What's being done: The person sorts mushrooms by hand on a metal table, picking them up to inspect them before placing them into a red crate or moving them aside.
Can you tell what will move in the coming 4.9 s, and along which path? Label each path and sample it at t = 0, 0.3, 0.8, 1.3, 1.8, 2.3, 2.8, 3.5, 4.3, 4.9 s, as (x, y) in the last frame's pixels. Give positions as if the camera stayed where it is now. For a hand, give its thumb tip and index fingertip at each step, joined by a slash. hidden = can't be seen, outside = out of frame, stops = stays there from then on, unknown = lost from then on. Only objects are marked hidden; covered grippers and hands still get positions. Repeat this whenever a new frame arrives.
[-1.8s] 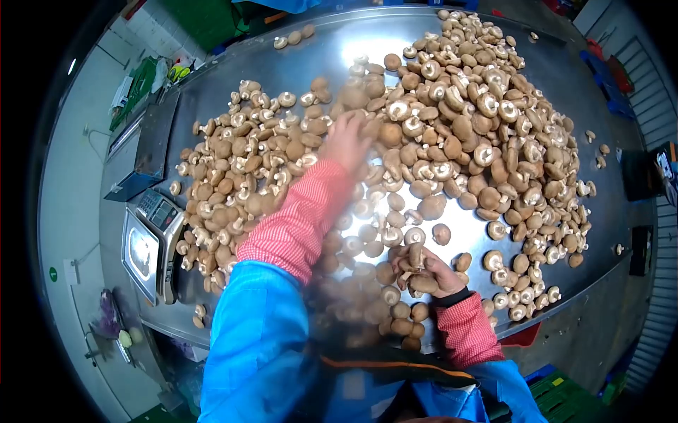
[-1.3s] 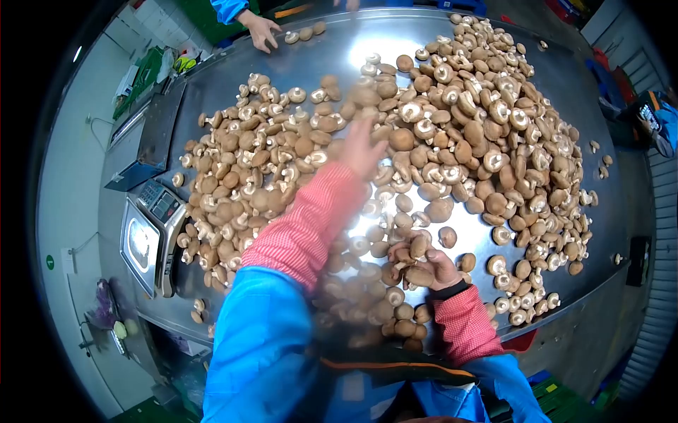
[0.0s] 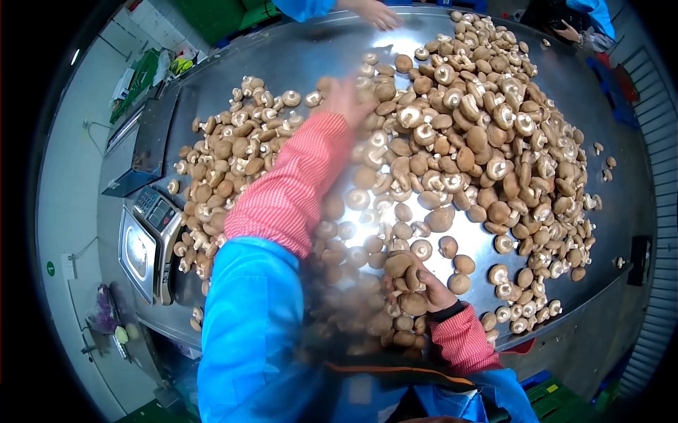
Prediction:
handful of brown mushrooms: (406, 281) (414, 280) (410, 286) (406, 300) (444, 307) (539, 361) hidden hidden hidden hidden
brown mushroom: hidden hidden hidden hidden hidden (483, 315) (483, 315) (485, 318) (535, 341) hidden
left hand: (373, 105)/(352, 87) (362, 101)/(345, 95) (365, 145)/(356, 118) (375, 154)/(359, 126) (399, 256)/(392, 239) (535, 370)/(540, 348) (423, 162)/(396, 125) (391, 172)/(376, 157) (466, 248)/(476, 207) (342, 240)/(335, 227)
right hand: (419, 268)/(394, 255) (432, 269)/(401, 252) (423, 272)/(401, 255) (420, 288)/(397, 271) (466, 299)/(433, 284) (556, 361)/(545, 350) (552, 338)/(554, 333) (486, 331)/(486, 328) (547, 351)/(543, 350) (438, 236)/(455, 216)

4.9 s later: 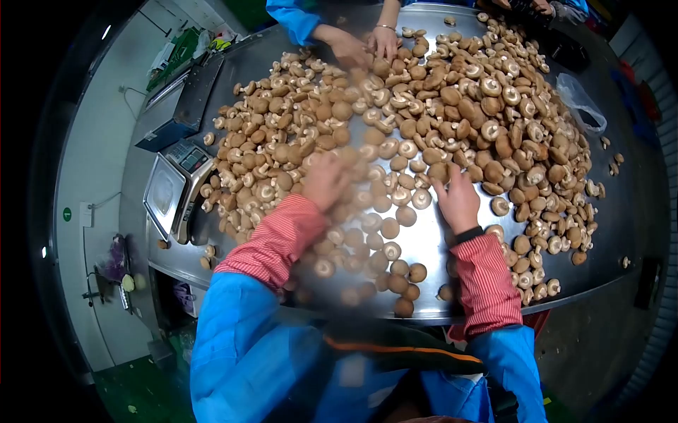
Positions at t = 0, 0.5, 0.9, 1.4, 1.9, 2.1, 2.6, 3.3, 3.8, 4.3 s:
handful of brown mushrooms: hidden (438, 218) (433, 233) (453, 257) (445, 251) (436, 245) (420, 234) (426, 252) (423, 260) (434, 260)
left hand: (351, 178)/(346, 165) (349, 115)/(342, 96) (431, 230)/(440, 204) (443, 159)/(451, 139) (343, 155)/(337, 134) (323, 179)/(316, 157) (403, 234)/(411, 202) (298, 136)/(294, 126) (285, 147)/(282, 142) (380, 121)/(372, 111)
right hand: (434, 182)/(451, 166) (449, 204)/(436, 201) (445, 203)/(423, 214) (465, 233)/(443, 234) (457, 228)/(432, 230) (447, 219)/(421, 225) (422, 208)/(407, 205) (438, 244)/(418, 235) (437, 253)/(412, 243) (445, 248)/(425, 242)

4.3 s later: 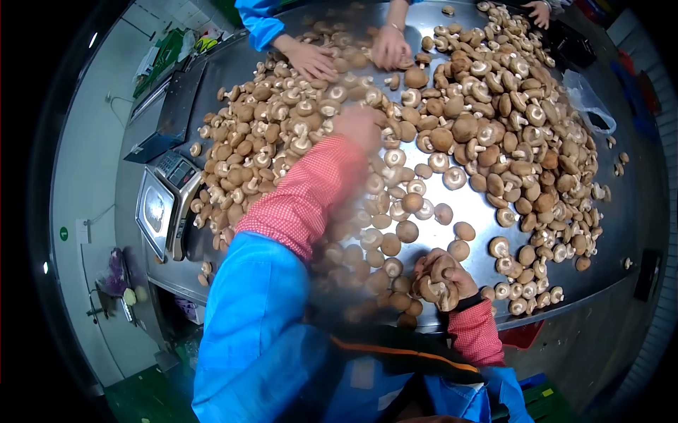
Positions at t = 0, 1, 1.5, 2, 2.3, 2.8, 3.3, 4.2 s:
handful of brown mushrooms: (438, 283) (431, 281) (468, 304) (536, 354) hidden hidden hidden hidden
left hand: (375, 127)/(367, 116) (414, 165)/(410, 150) (464, 224)/(467, 203) (535, 358)/(539, 339) (528, 317)/(548, 299) (435, 244)/(447, 219) (392, 238)/(393, 217) (405, 191)/(407, 166)
right hand: (449, 272)/(428, 263) (437, 266)/(419, 256) (480, 296)/(462, 278) (560, 351)/(549, 339) (554, 325)/(558, 322) (523, 214)/(536, 199) (464, 251)/(466, 243) (464, 225)/(468, 211)

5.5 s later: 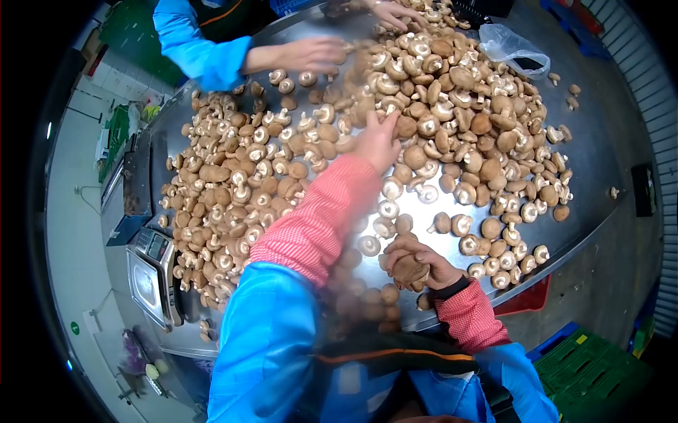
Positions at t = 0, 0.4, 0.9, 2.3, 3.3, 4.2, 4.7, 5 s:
handful of brown mushrooms: (410, 269) (427, 275) hidden (419, 276) (418, 279) (416, 287) (422, 302) (447, 319)
left hand: (393, 142)/(397, 111) (390, 134)/(386, 115) (353, 175)/(345, 163) (370, 180)/(388, 162) (343, 173)/(331, 157) (344, 184)/(324, 159) (345, 179)/(327, 157) (339, 171)/(328, 150)
right hand: (418, 252)/(390, 248) (439, 256)/(410, 259) (391, 199)/(397, 176) (423, 259)/(404, 246) (422, 262)/(401, 251) (419, 270)/(398, 260) (425, 285)/(410, 269) (454, 304)/(432, 290)

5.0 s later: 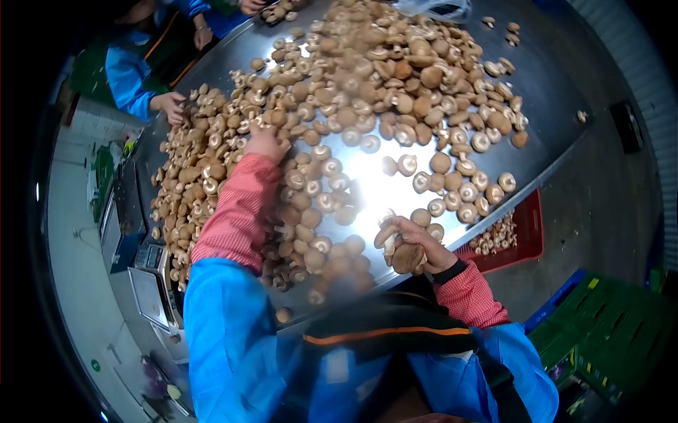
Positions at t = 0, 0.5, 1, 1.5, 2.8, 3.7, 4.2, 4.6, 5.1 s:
handful of brown mushrooms: (404, 252) (509, 256) hidden hidden hidden hidden hidden hidden hidden
brown mushroom: hidden hidden hidden hidden (381, 191) (429, 176) (453, 168) hidden hidden
left hand: (287, 142)/(276, 127) (514, 239)/(507, 233) (473, 177)/(478, 150) (388, 204)/(392, 170) (311, 183)/(305, 151) (309, 144)/(304, 124) (334, 210)/(335, 184) (342, 141)/(337, 107) (288, 122)/(279, 104)
right hand: (404, 232)/(383, 225) (539, 243)/(516, 241) (531, 195)/(535, 188) (416, 91)/(438, 63) (384, 199)/(377, 177) (357, 121)/(356, 122) (465, 169)/(466, 168) (517, 204)/(533, 186) (417, 159)/(419, 136)

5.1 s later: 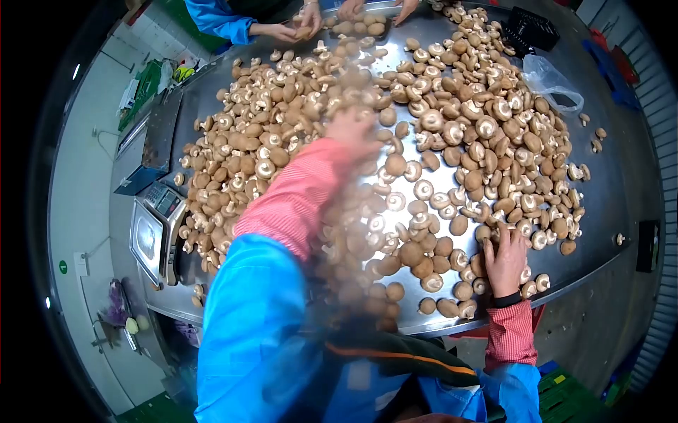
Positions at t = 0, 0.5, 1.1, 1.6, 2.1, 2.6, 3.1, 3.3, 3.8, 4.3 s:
handful of brown mushrooms: hidden hidden hidden (409, 148) (378, 224) (383, 259) (426, 296) (496, 328) hidden hidden
left hand: (382, 145)/(377, 119) (295, 212)/(285, 186) (299, 211)/(298, 192) (318, 146)/(323, 132) (379, 213)/(376, 190) (324, 175)/(316, 151) (384, 294)/(382, 261) (341, 260)/(338, 226) (257, 209)/(238, 183) (378, 208)/(382, 198)
right hand: (490, 242)/(502, 223) (433, 183)/(438, 167) (401, 137)/(405, 132) (401, 151)/(400, 139) (389, 192)/(364, 205) (385, 239)/(366, 240) (441, 286)/(417, 277) (512, 320)/(495, 309) (562, 333)/(554, 331) (463, 291)/(467, 282)

